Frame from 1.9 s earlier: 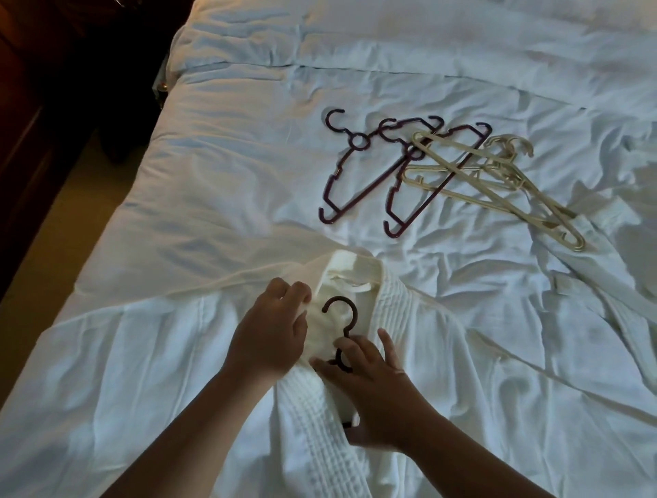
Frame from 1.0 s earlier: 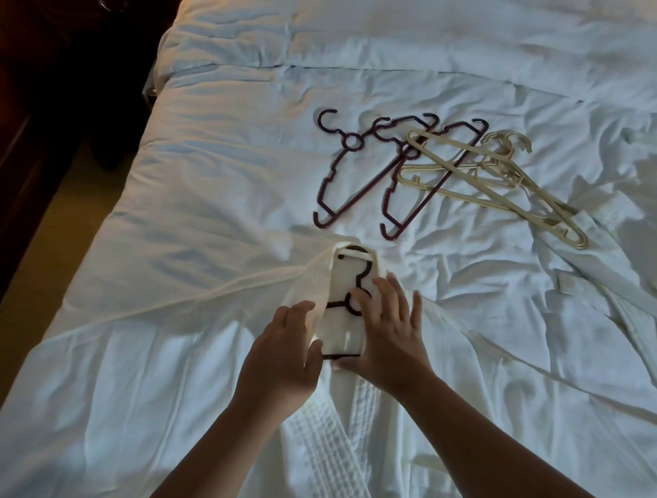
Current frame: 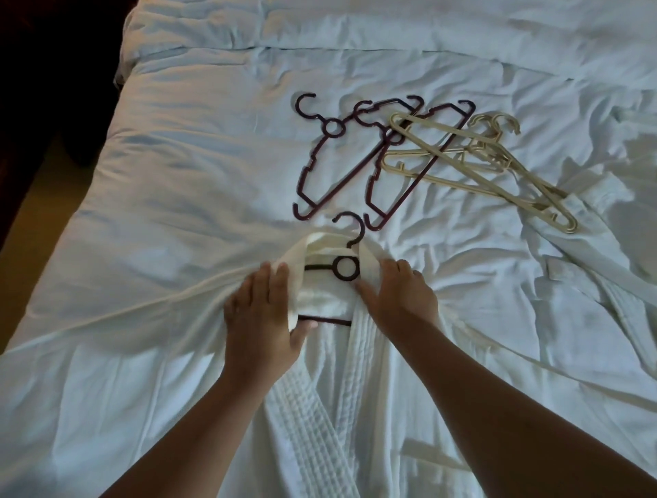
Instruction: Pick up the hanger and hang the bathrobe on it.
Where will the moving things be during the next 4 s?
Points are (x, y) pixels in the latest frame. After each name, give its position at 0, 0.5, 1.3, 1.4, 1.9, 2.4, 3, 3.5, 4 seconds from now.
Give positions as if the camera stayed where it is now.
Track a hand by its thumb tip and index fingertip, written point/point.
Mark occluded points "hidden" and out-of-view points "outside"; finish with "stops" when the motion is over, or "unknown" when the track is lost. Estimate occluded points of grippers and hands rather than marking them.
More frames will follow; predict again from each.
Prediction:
dark brown plastic hanger: (346, 269) (344, 264) (331, 266) stops
white bathrobe with tied belt: (334, 436) (337, 423) (335, 421) (336, 424) (337, 441) outside outside outside outside
left hand: (310, 321)/(278, 269) (317, 320)/(305, 313) (286, 336)/(274, 327) (304, 302)/(296, 308) (327, 361)/(316, 338) (280, 496)/(273, 446) outside outside outside
right hand: (356, 278)/(384, 263) (368, 307)/(392, 275) (354, 342)/(386, 290) (348, 352)/(375, 298) (350, 352)/(372, 299) outside/(352, 487) outside outside outside

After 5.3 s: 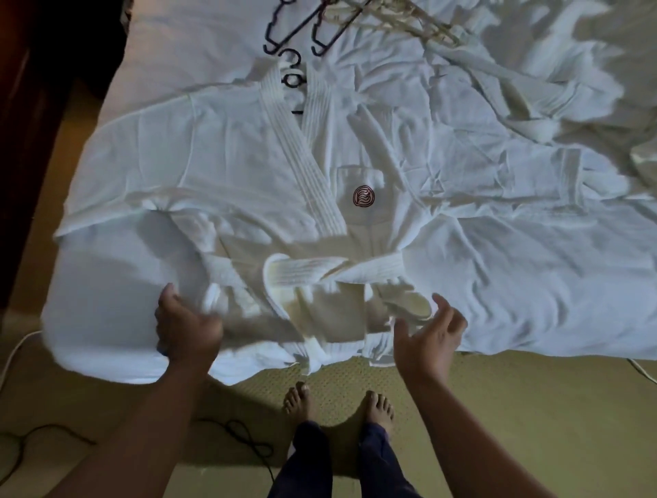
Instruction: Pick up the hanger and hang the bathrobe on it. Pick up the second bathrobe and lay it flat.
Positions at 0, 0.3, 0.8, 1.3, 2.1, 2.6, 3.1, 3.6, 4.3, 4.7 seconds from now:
white bathrobe with tied belt: (313, 216) (309, 221) (314, 186) stops
left hand: (213, 317)/(181, 291) (198, 337)/(201, 334) (195, 313)/(175, 276) (543, 311)/(497, 232) outside outside outside outside outside outside
right hand: (400, 321)/(431, 300) (392, 312)/(404, 318) (398, 291)/(414, 255) outside outside outside outside outside outside outside

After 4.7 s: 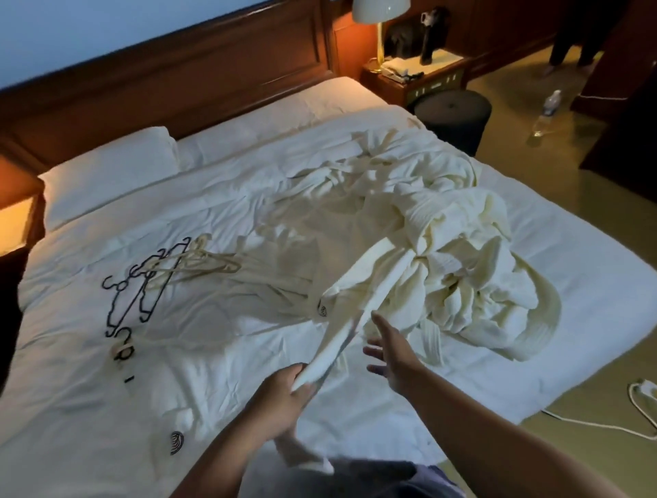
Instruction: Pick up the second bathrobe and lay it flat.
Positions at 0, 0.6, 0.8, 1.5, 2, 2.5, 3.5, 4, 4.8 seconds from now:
white bathrobe with loose belt: (400, 262) (393, 246) (372, 179) outside outside hidden hidden hidden hidden
left hand: (310, 381)/(316, 383) (316, 327)/(316, 330) (313, 251)/(310, 251) unknown
right hand: (369, 315)/(367, 325) (395, 190)/(388, 188) (390, 36)/(383, 45) unknown

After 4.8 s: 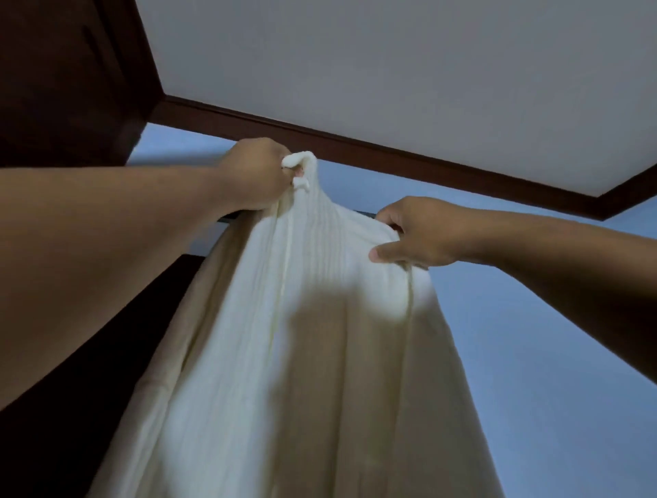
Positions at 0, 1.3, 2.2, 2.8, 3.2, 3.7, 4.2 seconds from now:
left hand: (290, 169)/(288, 184) outside unknown
right hand: (369, 254)/(386, 250) (133, 391)/(227, 457) unknown

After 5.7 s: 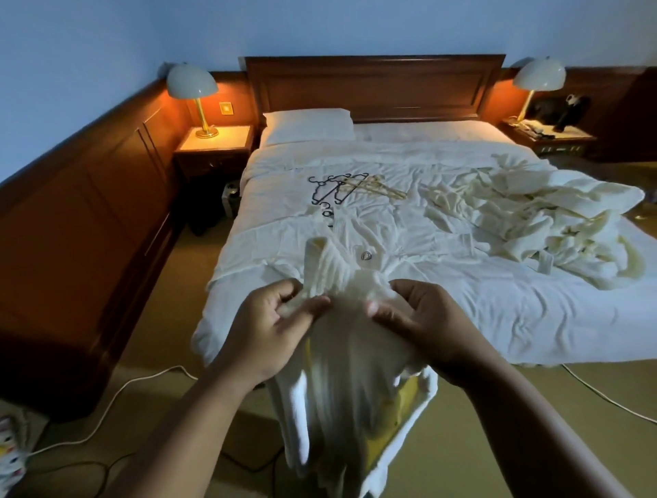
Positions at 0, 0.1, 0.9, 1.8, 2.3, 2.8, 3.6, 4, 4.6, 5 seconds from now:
white bathrobe with loose belt: (349, 380) (354, 380) (353, 385) (349, 365) (344, 333) (394, 243) (397, 135) (347, 193) (349, 246) (361, 239)
left hand: (334, 296)/(315, 315) (338, 298)/(309, 318) (338, 315)/(333, 301) (329, 323)/(313, 322) (288, 223)/(284, 238) (323, 182)/(305, 206) (351, 94)/(349, 102) (315, 159)/(306, 140) (350, 240)/(343, 238) (375, 252)/(367, 257)
right hand: (358, 306)/(375, 320) (364, 330)/(382, 328) (371, 311)/(369, 306) (369, 291)/(363, 292) (433, 302)/(429, 305) (440, 179)/(442, 192) (426, 85)/(423, 89) (359, 153)/(363, 140) (384, 253)/(388, 252) (462, 217)/(461, 220)

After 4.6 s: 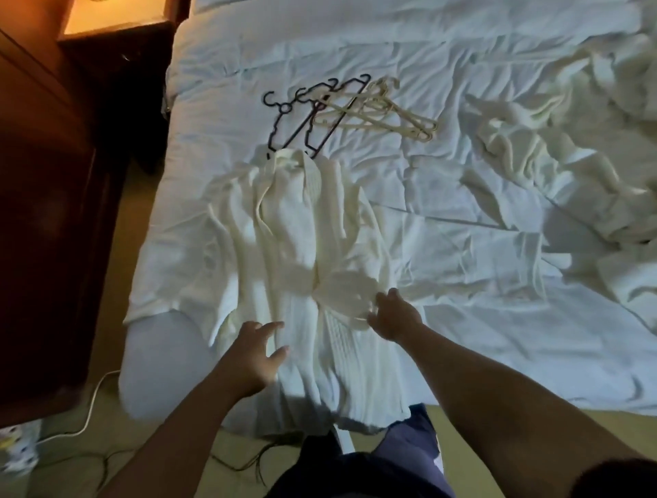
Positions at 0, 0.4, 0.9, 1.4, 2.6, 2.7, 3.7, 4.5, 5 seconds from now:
white bathrobe with loose belt: (308, 298) (331, 278) (355, 286) (335, 292) (292, 323) (293, 324) (302, 347) (317, 316) (299, 316)
left hand: (287, 347)/(282, 323) (338, 363)/(329, 351) (364, 387)/(343, 375) (361, 395)/(345, 388) outside/(226, 492) outside/(228, 490) (287, 482)/(289, 474) (308, 385)/(296, 368) (273, 353)/(275, 356)
right hand: (368, 317)/(377, 301) (535, 239)/(531, 236) (469, 362)/(469, 368) (398, 396)/(391, 365) (334, 394)/(334, 393) (328, 401)/(333, 403) (389, 432)/(398, 448) (440, 425)/(441, 417) (337, 389)/(347, 361)

